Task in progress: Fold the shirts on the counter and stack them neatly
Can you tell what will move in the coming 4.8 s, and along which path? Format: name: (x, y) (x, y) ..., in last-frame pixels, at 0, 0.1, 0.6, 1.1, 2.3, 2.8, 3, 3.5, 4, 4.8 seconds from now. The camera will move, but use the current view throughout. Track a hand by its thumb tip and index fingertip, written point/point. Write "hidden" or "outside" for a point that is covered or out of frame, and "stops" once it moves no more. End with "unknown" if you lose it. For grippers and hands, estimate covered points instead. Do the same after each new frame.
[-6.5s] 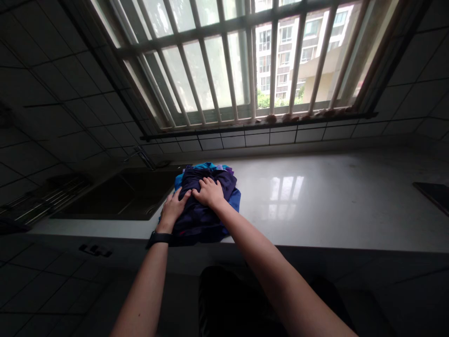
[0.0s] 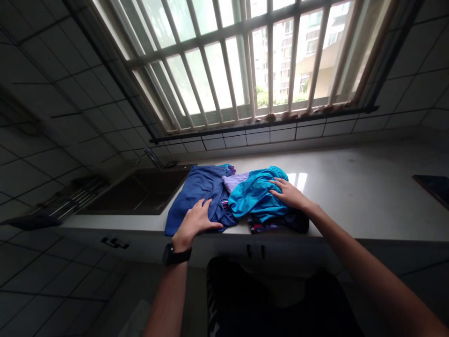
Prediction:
navy blue shirt: (200, 195) (200, 195) (200, 195) (206, 197) (206, 154) (247, 182) (237, 181) (243, 114) (271, 194) (268, 204)
left hand: (221, 221)/(213, 200) (214, 220)/(212, 203) (211, 216)/(213, 198) (195, 216)/(198, 209) (183, 120)/(184, 119) (248, 152)/(250, 151) (244, 165)/(237, 155) (222, 91)/(222, 82) (261, 224)/(268, 219) (203, 219)/(206, 210)
right hand: (269, 191)/(267, 181) (269, 191)/(268, 181) (267, 227)/(258, 200) (267, 226)/(259, 200) (266, 225)/(259, 199) (256, 183)/(261, 152) (253, 168)/(246, 158) (262, 85)/(260, 83) (309, 207)/(296, 207) (267, 210)/(261, 198)

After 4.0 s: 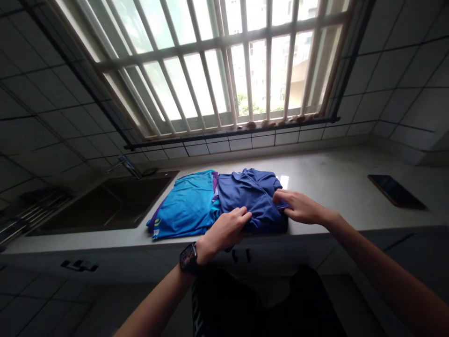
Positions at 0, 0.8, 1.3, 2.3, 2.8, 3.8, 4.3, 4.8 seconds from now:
navy blue shirt: (251, 199) (250, 208) (250, 208) (250, 208) (250, 208) (296, 138) (284, 174) (272, 210)
bright blue printed shirt: (186, 204) (186, 204) (190, 202) (191, 198) (189, 201) (231, 190) (278, 222) (232, 198)
left hand: (244, 229)/(250, 223) (186, 228)/(189, 219) (177, 211)/(179, 206) (171, 216)/(180, 207) (179, 223)/(187, 217) (259, 184)/(265, 183) (257, 191)/(265, 193) (247, 215)/(246, 221)
right hand: (286, 209)/(275, 210) (250, 214)/(244, 203) (251, 214)/(245, 203) (250, 215)/(244, 203) (259, 191)/(262, 185) (310, 117)/(296, 130) unknown

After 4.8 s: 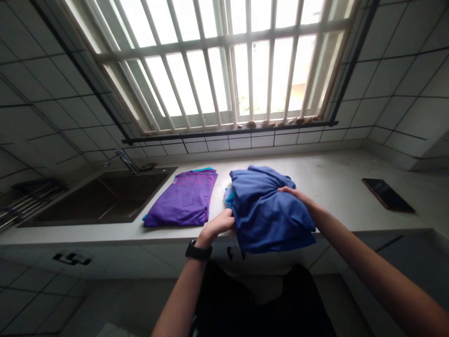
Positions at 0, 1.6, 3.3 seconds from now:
navy blue shirt: (268, 208) (266, 195) hidden
bright blue printed shirt: (229, 196) (251, 230) (251, 230)
purple shirt with pink pattern: (182, 199) (185, 161) (274, 187)
teal shirt: (203, 170) (193, 176) (240, 180)
left hand: (243, 213)/(241, 218) (189, 165)/(186, 162) (276, 214)/(280, 199)
right hand: (274, 184)/(271, 184) (277, 189)/(280, 176) unknown

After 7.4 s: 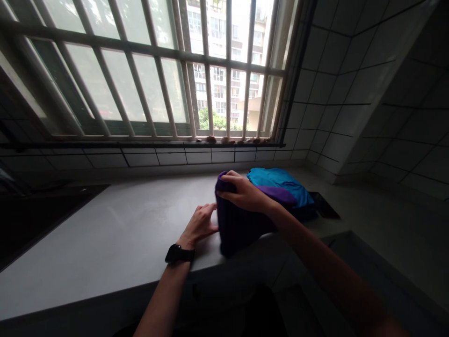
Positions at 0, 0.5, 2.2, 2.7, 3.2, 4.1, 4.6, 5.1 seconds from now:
purple shirt with pink pattern: (242, 213) (214, 203) (222, 200) (204, 208) (206, 212) (213, 213) (207, 212) (208, 212)
left hand: (223, 219)/(220, 211) (198, 207)/(202, 201) (212, 213)/(211, 211) unknown
right hand: (218, 193)/(216, 189) (217, 169)/(220, 171) unknown

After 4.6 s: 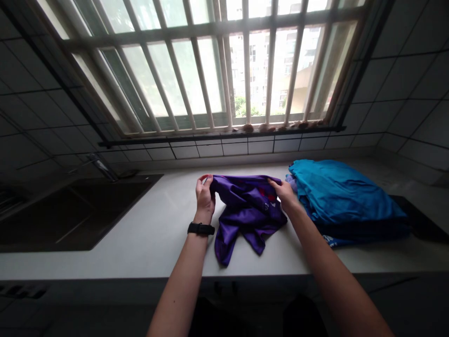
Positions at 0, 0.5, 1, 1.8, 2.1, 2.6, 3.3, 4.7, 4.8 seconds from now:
purple shirt with pink pattern: (246, 208) (247, 210) (241, 215) (243, 198) (241, 198) (237, 203) (247, 204) (245, 209) (247, 210)
left hand: (213, 174)/(207, 176) (237, 187)/(230, 171) (235, 182)/(232, 187) (208, 172)/(214, 172) (213, 176)/(205, 167) (210, 180)/(195, 172) (248, 199)/(247, 198) (239, 228)/(238, 225) (241, 204)/(243, 199)
right hand: (266, 178)/(267, 182) (263, 176)/(263, 182) (251, 209)/(246, 197) (275, 175)/(271, 178) (263, 182)/(273, 177) (258, 204)/(253, 198) (268, 175)/(259, 182) (264, 178)/(264, 180) (266, 179)/(263, 182)

